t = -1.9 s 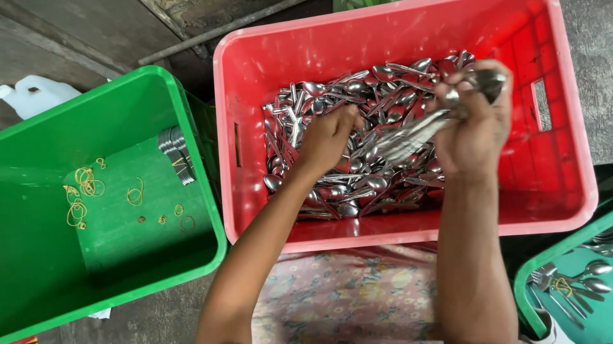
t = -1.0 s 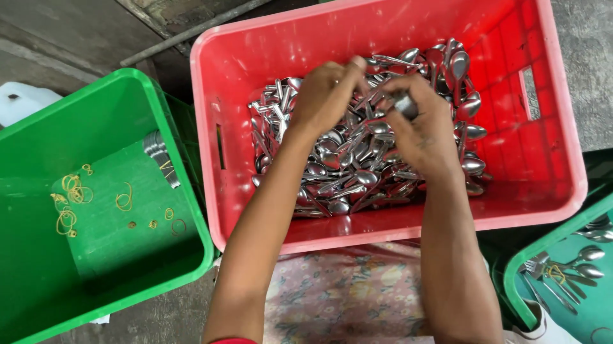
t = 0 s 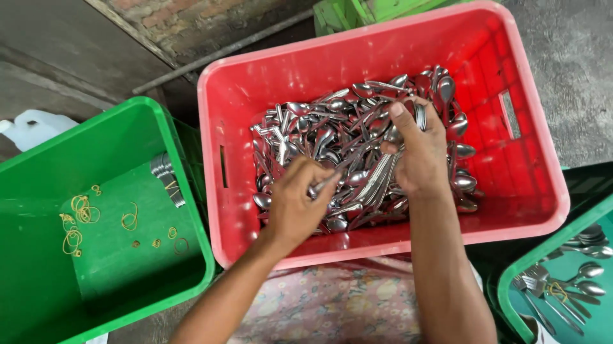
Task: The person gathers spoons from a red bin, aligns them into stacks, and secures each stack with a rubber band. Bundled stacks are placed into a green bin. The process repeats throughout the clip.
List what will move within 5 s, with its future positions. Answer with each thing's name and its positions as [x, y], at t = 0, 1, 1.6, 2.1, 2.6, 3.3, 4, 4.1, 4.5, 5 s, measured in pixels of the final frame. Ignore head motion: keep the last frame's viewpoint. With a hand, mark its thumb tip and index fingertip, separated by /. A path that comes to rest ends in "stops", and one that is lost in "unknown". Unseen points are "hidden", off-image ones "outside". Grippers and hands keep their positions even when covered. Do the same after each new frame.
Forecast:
stack of steel spoons: [397, 148] [446, 138] [367, 168] [405, 159] [391, 141] [396, 149] [427, 140] [415, 141] [431, 145] [373, 158]
left hand: [336, 175]/[328, 177] [361, 179]/[357, 180] [357, 147]/[371, 153] [352, 174]/[335, 166] [338, 151]/[337, 161] [321, 168]/[315, 148] [338, 152]/[333, 154] [351, 143]/[343, 145] [363, 168]/[361, 159] [347, 171]/[347, 176]
right hand: [401, 101]/[408, 101] [462, 102]/[476, 94] [350, 170]/[352, 156] [414, 141]/[423, 112] [361, 150]/[379, 129] [404, 110]/[415, 95] [400, 127]/[428, 105] [380, 144]/[409, 111] [452, 113]/[466, 99] [353, 177]/[361, 148]

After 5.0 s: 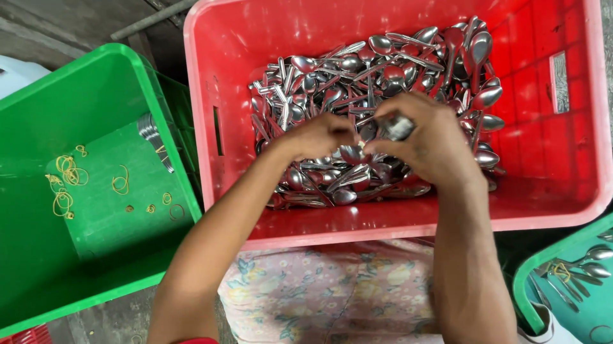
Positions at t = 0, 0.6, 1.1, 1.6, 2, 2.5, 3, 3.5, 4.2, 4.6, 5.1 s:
stack of steel spoons: [391, 131] [376, 132] [507, 124] [499, 123] [495, 119] [520, 116] [470, 125] [484, 128] [490, 126] [483, 125] [422, 125]
left hand: [356, 143]/[356, 148] [346, 80]/[356, 116] [397, 152]/[400, 151] [357, 119]/[351, 118] [392, 149]/[392, 124] [379, 131]/[378, 129] [447, 126]/[445, 101] [416, 35]/[427, 38] [368, 151]/[361, 129] [372, 144]/[366, 140] [407, 125]/[396, 113]
right hand: [366, 152]/[378, 118] [364, 137]/[357, 104] [577, 85]/[585, 55] [544, 65]/[566, 65] [565, 82]/[578, 65] [570, 73]/[594, 52] [473, 106]/[499, 81] [505, 85]/[532, 60] [511, 88]/[546, 54] [504, 78]/[542, 51] [410, 119]/[431, 100]

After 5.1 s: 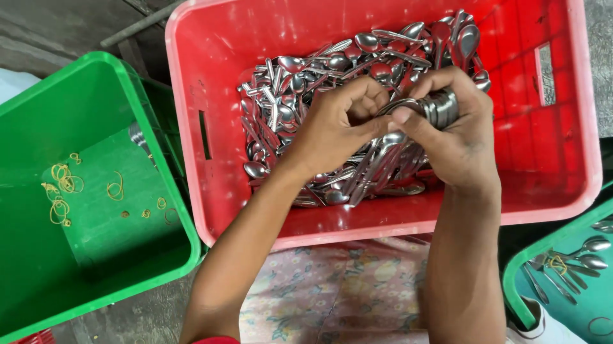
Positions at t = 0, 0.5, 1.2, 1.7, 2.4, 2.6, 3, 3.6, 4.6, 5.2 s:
stack of steel spoons: [412, 124] [446, 127] [431, 119] [393, 149] [432, 133] [455, 121] [437, 115] [417, 117] [354, 152] [417, 127]
left hand: [396, 125]/[385, 113] [355, 117]/[343, 113] [311, 111]/[323, 98] [385, 129]/[347, 116] [288, 121]/[266, 137] [284, 128]/[265, 143] [279, 131]/[281, 141] [311, 152]/[314, 153] [339, 193]/[346, 182] [311, 158]/[326, 181]
right hand: [400, 119]/[420, 99] [473, 97]/[509, 66] [403, 123]/[424, 87] [410, 155]/[410, 103] [473, 84]/[469, 58] [506, 72]/[488, 54] [458, 76]/[475, 47] [401, 89]/[432, 71] [353, 141]/[364, 99] [430, 101]/[456, 62]

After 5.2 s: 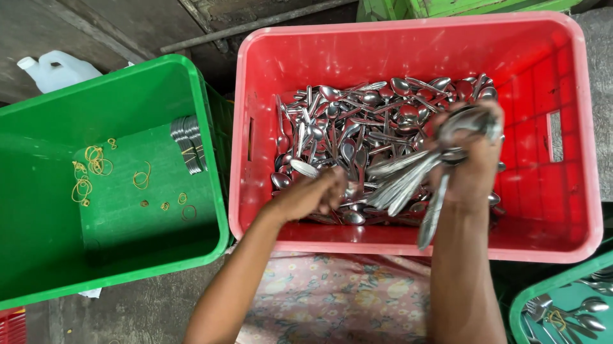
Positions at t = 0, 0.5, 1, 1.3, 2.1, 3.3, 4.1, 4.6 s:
stack of steel spoons: [441, 155] [437, 149] [392, 175] [371, 175] [350, 176] [348, 180] [321, 179] [298, 175]
left hand: [341, 169]/[347, 193] [418, 198]/[409, 150] [388, 226]/[389, 219] [348, 212]/[336, 199] [340, 127]/[334, 91] [340, 170]/[340, 188] [324, 188]/[332, 204] [311, 174]/[324, 174]
right hand: [456, 134]/[480, 106] [440, 143]/[464, 116] [371, 177]/[390, 137] [364, 201]/[371, 145] [338, 193]/[334, 194] [350, 187]/[339, 201] [322, 200]/[329, 198] [295, 211]/[299, 215]

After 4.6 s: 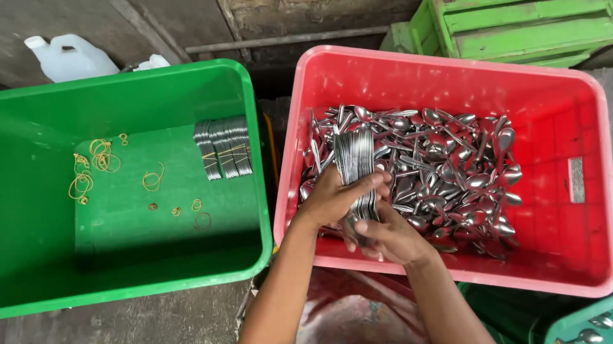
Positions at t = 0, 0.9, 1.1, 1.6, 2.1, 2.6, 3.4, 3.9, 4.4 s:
stack of steel spoons: [358, 183] [362, 198] [355, 198] [385, 204] [362, 188] [462, 182] [498, 190] [463, 187] [431, 203]
yellow rubber band: [196, 204] [196, 204] [196, 204] [196, 204] [256, 196] [371, 178] [425, 193] [413, 194] hidden
left hand: [380, 182]/[384, 184] [373, 201]/[377, 221] [349, 217]/[365, 208] [175, 201]/[175, 200] [190, 197]/[189, 199] [376, 183]/[379, 174] [420, 193]/[442, 167] [410, 190]/[428, 174] [471, 233]/[472, 214]
right hand: [356, 218]/[349, 224] [360, 237]/[347, 235] [354, 242]/[343, 236] [382, 217]/[366, 217] [357, 217]/[345, 215] [416, 216]/[411, 202] [446, 211]/[444, 202] [425, 221]/[423, 216] [411, 249]/[408, 246]

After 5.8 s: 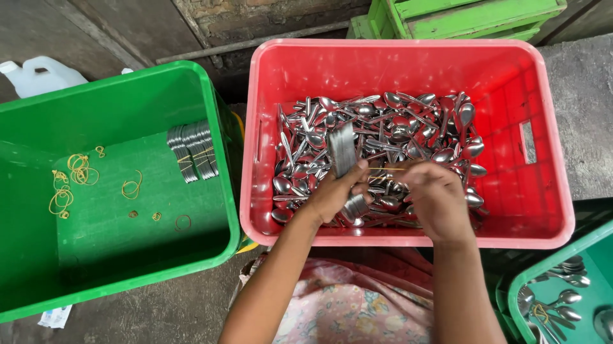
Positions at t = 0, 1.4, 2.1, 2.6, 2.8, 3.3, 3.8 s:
stack of steel spoons: [348, 170] [360, 230] [417, 242] [319, 157] [356, 175] [391, 223] [342, 157]
yellow rubber band: [381, 172] [367, 218] [389, 225] [407, 175] [409, 187] [381, 219] [374, 176]
left hand: [363, 162]/[366, 182] [376, 245]/[386, 239] [400, 257]/[386, 253] [313, 153]/[332, 178] [352, 185]/[355, 194] [382, 242]/[371, 243] [331, 163]/[342, 163]
right hand: [413, 179]/[406, 183] [364, 214]/[374, 216] [420, 219]/[397, 224] [523, 185]/[519, 160] [421, 185]/[436, 127] [408, 207]/[396, 208] [443, 177]/[448, 128]

